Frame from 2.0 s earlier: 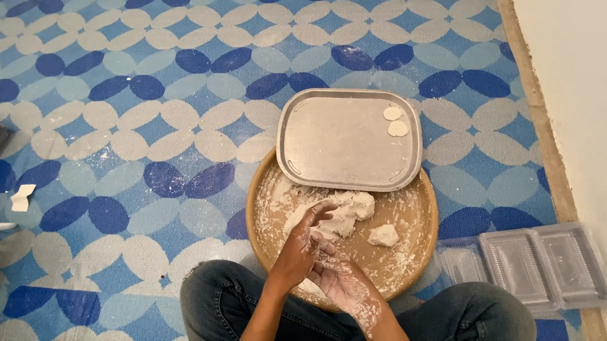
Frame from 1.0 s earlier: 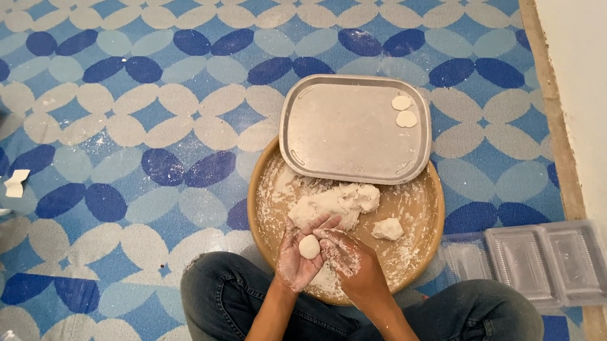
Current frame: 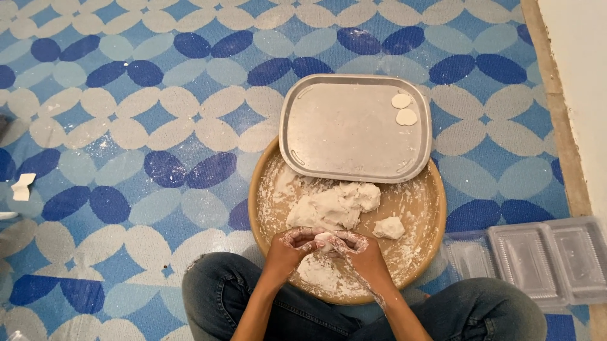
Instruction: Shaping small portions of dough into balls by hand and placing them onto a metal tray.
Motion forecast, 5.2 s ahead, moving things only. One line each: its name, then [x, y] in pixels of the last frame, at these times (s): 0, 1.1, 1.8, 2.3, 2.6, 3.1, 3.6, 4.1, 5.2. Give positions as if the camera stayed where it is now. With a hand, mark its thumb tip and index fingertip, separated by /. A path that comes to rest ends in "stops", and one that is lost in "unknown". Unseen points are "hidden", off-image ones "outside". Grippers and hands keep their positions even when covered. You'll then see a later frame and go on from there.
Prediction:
small white dough ball: [324, 240] [299, 249] [319, 256] [317, 247] [319, 246] [318, 247] [321, 248] [324, 245] [328, 250]
left hand: [320, 247]/[319, 234] [285, 223]/[306, 219] [293, 224]/[328, 219] [318, 251]/[315, 235] [311, 256]/[316, 238] [309, 248]/[313, 231] [321, 252]/[316, 226] [317, 245]/[323, 226] [319, 246]/[328, 243]
right hand: [333, 248]/[333, 239] [320, 255]/[317, 235] [319, 270]/[318, 248] [332, 265]/[319, 242] [329, 266]/[323, 243] [340, 274]/[330, 244] [331, 260]/[325, 234] [329, 261]/[327, 237] [327, 256]/[330, 229]

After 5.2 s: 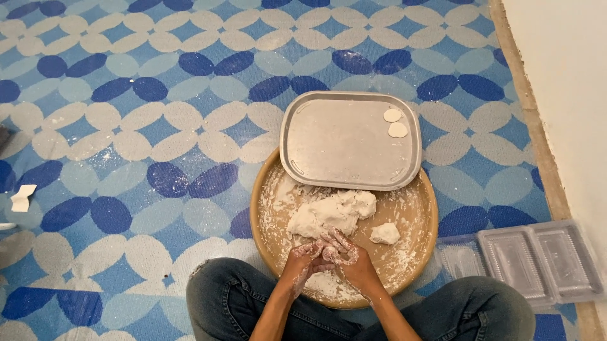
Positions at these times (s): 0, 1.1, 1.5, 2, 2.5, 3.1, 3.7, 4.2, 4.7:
left hand: [321, 248]/[329, 245] [315, 247]/[318, 239] [321, 248]/[324, 245] [315, 254]/[322, 233] [326, 255]/[322, 230] [318, 251]/[318, 233] [313, 244]/[317, 241] [324, 257]/[317, 231] [315, 253]/[314, 233]
right hand: [328, 257]/[330, 233] [331, 274]/[325, 231] [333, 278]/[331, 226] [337, 267]/[323, 243] [325, 272]/[330, 239] [347, 276]/[325, 243] [334, 266]/[325, 240] [324, 268]/[321, 244] [333, 272]/[321, 238]

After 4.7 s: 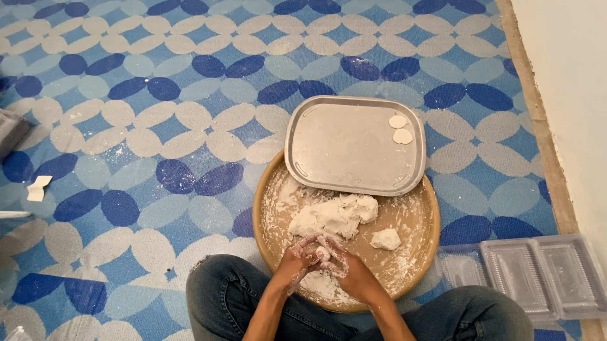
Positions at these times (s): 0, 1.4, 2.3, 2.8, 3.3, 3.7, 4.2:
small white dough ball: [322, 254] [324, 252] [314, 245] [310, 251] [311, 245] [314, 242] [324, 245]
left hand: [318, 256]/[318, 236] [321, 253]/[324, 242] [312, 241]/[322, 237] [299, 239]/[316, 234] [310, 242]/[315, 237] [313, 239]/[320, 237] [321, 243]/[330, 240]
right hand: [335, 276]/[326, 241] [333, 274]/[332, 247] [337, 259]/[345, 227] [345, 263]/[346, 228] [336, 265]/[339, 234] [338, 264]/[341, 237] [335, 271]/[336, 238]

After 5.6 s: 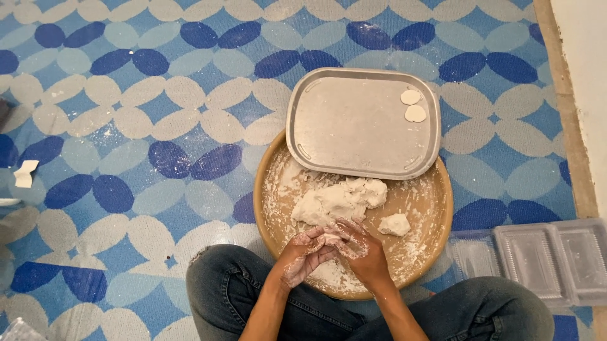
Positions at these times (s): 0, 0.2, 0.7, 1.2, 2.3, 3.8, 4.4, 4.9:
left hand: [320, 246]/[331, 230] [319, 237]/[325, 225] [324, 239]/[328, 233] [324, 235]/[327, 234] [321, 240]/[326, 229] [323, 241]/[321, 224] [314, 241]/[317, 221] [323, 244]/[329, 225]
right hand: [334, 254]/[338, 223] [333, 262]/[330, 227] [342, 259]/[332, 231] [343, 262]/[329, 228] [335, 256]/[330, 228] [331, 258]/[328, 224] [343, 269]/[326, 228] [346, 263]/[329, 235]

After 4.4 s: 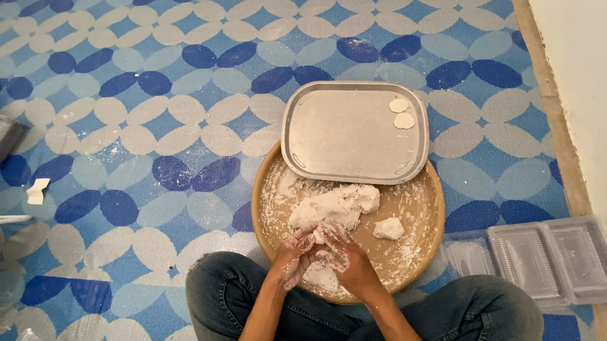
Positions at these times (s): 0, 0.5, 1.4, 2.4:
small white dough ball: [319, 237] [324, 246] [319, 245] [328, 260]
left hand: [312, 244]/[316, 225] [320, 247]/[327, 229] [316, 241]/[326, 235] [308, 231]/[342, 213]
right hand: [342, 273]/[325, 233] [344, 266]/[327, 239] [351, 240]/[353, 214] [344, 241]/[317, 205]

